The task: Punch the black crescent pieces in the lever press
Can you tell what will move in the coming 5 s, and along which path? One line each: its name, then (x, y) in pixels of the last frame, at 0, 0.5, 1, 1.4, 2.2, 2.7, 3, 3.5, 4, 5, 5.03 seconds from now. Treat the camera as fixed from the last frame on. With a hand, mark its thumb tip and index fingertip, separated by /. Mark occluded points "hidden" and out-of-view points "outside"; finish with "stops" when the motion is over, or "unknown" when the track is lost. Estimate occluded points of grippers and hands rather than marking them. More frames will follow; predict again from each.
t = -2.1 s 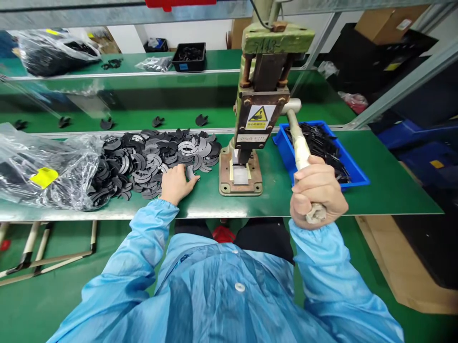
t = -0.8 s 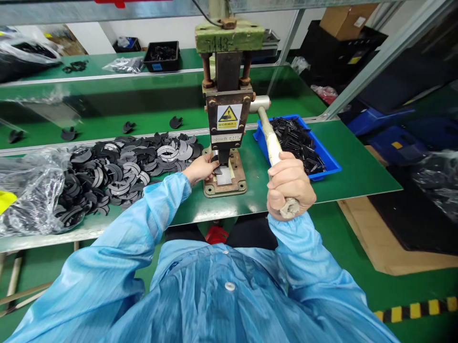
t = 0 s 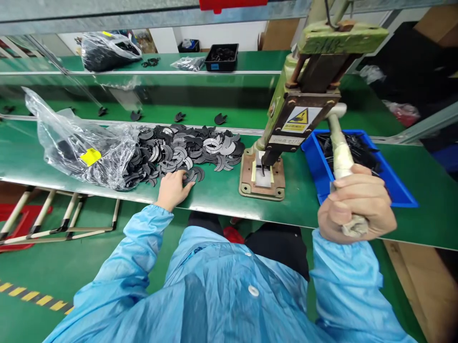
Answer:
tape-wrapped press lever: (342, 157) (347, 160) (348, 161) (348, 160) (345, 161) outside stops
black crescent piece: (263, 168) (263, 168) (263, 168) (263, 168) (263, 168) (260, 174) (266, 196) (260, 201) (264, 205) (246, 122) (246, 122)
black crescent piece: (188, 176) (197, 172) (252, 162) (253, 161) (254, 166) (248, 173) (252, 191) (249, 196) (256, 203) (242, 124) (242, 124)
left hand: (193, 182)/(187, 174) (202, 177)/(193, 178) (256, 165)/(248, 166) (258, 168)/(253, 164) (259, 167)/(251, 166) (257, 170)/(245, 173) (265, 190)/(250, 192) (265, 198)/(248, 197) (270, 200)/(249, 206) unknown
right hand: (332, 207)/(334, 208) (334, 204)/(335, 210) (334, 204)/(335, 210) (334, 205)/(335, 210) (339, 204)/(336, 212) (358, 148)/(408, 122) (255, 200)/(259, 192) (262, 206)/(261, 201) (267, 212)/(265, 205) (302, 200)/(297, 198) (302, 200)/(297, 197)

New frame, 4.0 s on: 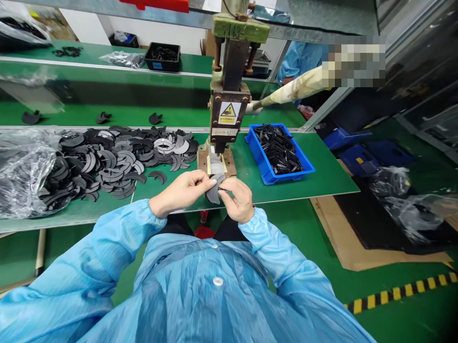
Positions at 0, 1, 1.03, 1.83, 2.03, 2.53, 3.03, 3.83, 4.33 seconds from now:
tape-wrapped press lever: (311, 83) (311, 83) (311, 83) (311, 83) (311, 83) (311, 83) (311, 83) (309, 89) (263, 140)
black crescent piece: (218, 189) (195, 116) stops
black crescent piece: (213, 190) (193, 117) stops
thin black plastic strip: hidden hidden hidden hidden hidden (282, 167) (226, 199) (213, 159) (212, 158)
right hand: (220, 194)/(217, 188) (249, 180)/(245, 179) (249, 180)/(245, 179) (298, 163)/(299, 162) (292, 160)/(298, 158) (281, 166)/(280, 165) (229, 200)/(227, 195) (320, 83)/(298, 83) (257, 172)/(262, 176)

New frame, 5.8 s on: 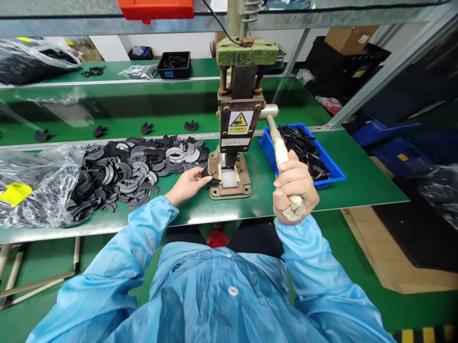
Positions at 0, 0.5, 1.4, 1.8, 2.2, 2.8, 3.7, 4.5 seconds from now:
black crescent piece: (213, 181) (216, 163) (224, 171) (227, 170) stops
black crescent piece: hidden hidden hidden hidden (196, 154) (202, 165) (217, 163) (219, 167)
left hand: (213, 177)/(207, 177) (223, 168)/(217, 169) (230, 168)/(224, 167) (218, 170)/(217, 169) (196, 162)/(194, 152) (201, 169)/(202, 166) (221, 166)/(215, 168) (224, 167)/(217, 168)

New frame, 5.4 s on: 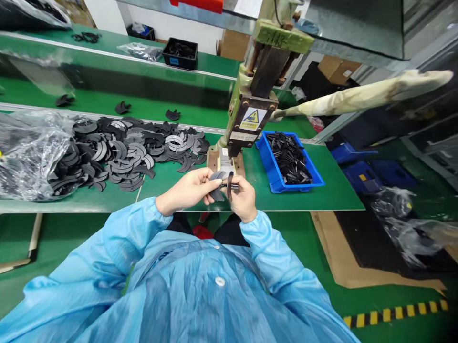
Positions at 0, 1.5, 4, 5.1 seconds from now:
black crescent piece: (230, 186) hidden (214, 109) (214, 109)
black crescent piece: (216, 185) hidden (212, 112) (212, 112)
thin black plastic strip: hidden hidden (305, 166) (238, 193)
left hand: (227, 181)/(213, 185) (211, 135)/(203, 138) (204, 179)/(201, 185) (232, 207)/(223, 206)
right hand: (221, 190)/(224, 184) (255, 186)/(254, 181) (292, 169)/(281, 168) (228, 200)/(227, 201)

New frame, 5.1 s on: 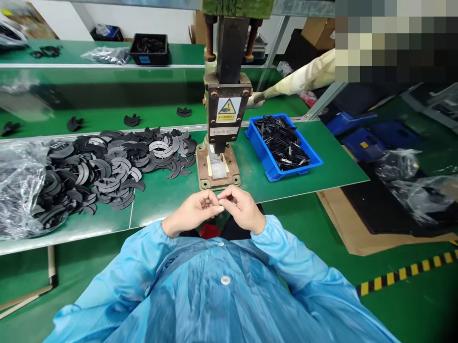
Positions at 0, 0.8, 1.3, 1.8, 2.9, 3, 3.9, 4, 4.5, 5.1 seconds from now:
tape-wrapped press lever: (318, 72) (323, 87) (272, 140) stops
thin black plastic strip: (217, 200) (219, 158) (217, 155) (219, 155) hidden hidden hidden hidden hidden hidden
black crescent piece: hidden hidden hidden (183, 137) (209, 161) (213, 162) (217, 161) stops
left hand: (224, 208)/(216, 207) (213, 161)/(215, 162) (207, 160)/(209, 158) (183, 150)/(187, 141) (213, 156)/(205, 160) (216, 156)/(207, 159) (210, 158)/(208, 158) (187, 150)/(189, 149) (195, 156)/(197, 143) (195, 157)/(195, 146)
right hand: (218, 201)/(219, 202) (361, 70)/(331, 83) (267, 180)/(269, 184) stops

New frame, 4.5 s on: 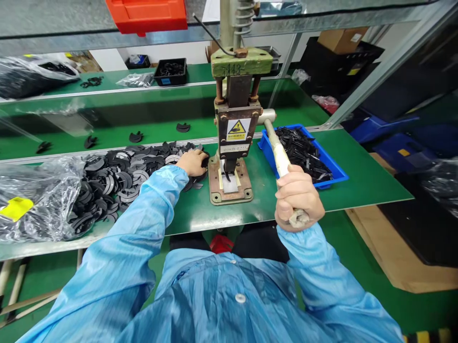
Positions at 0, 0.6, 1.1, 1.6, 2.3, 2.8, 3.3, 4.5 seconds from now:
tape-wrapped press lever: (281, 159) (281, 160) (282, 160) (281, 159) (281, 159) (281, 158) (282, 159) (354, 85)
black crescent piece: (228, 175) (228, 175) (228, 175) (228, 175) (228, 175) (228, 175) (228, 175) (216, 196)
black crescent piece: hidden hidden (202, 161) (198, 160) (215, 170) (217, 171) (218, 172) (203, 197)
left hand: (207, 169)/(209, 157) (206, 170)/(207, 159) (199, 171)/(204, 160) (205, 166)/(198, 166) (220, 173)/(214, 171) (223, 172)/(215, 173) (225, 173)/(213, 173) (211, 194)/(202, 197)
right hand: (279, 202)/(282, 205) (278, 201)/(282, 204) (280, 202)/(282, 205) (280, 202)/(282, 204) (279, 202)/(282, 204) (280, 203)/(283, 204) (280, 203)/(281, 204) (238, 190)/(245, 172)

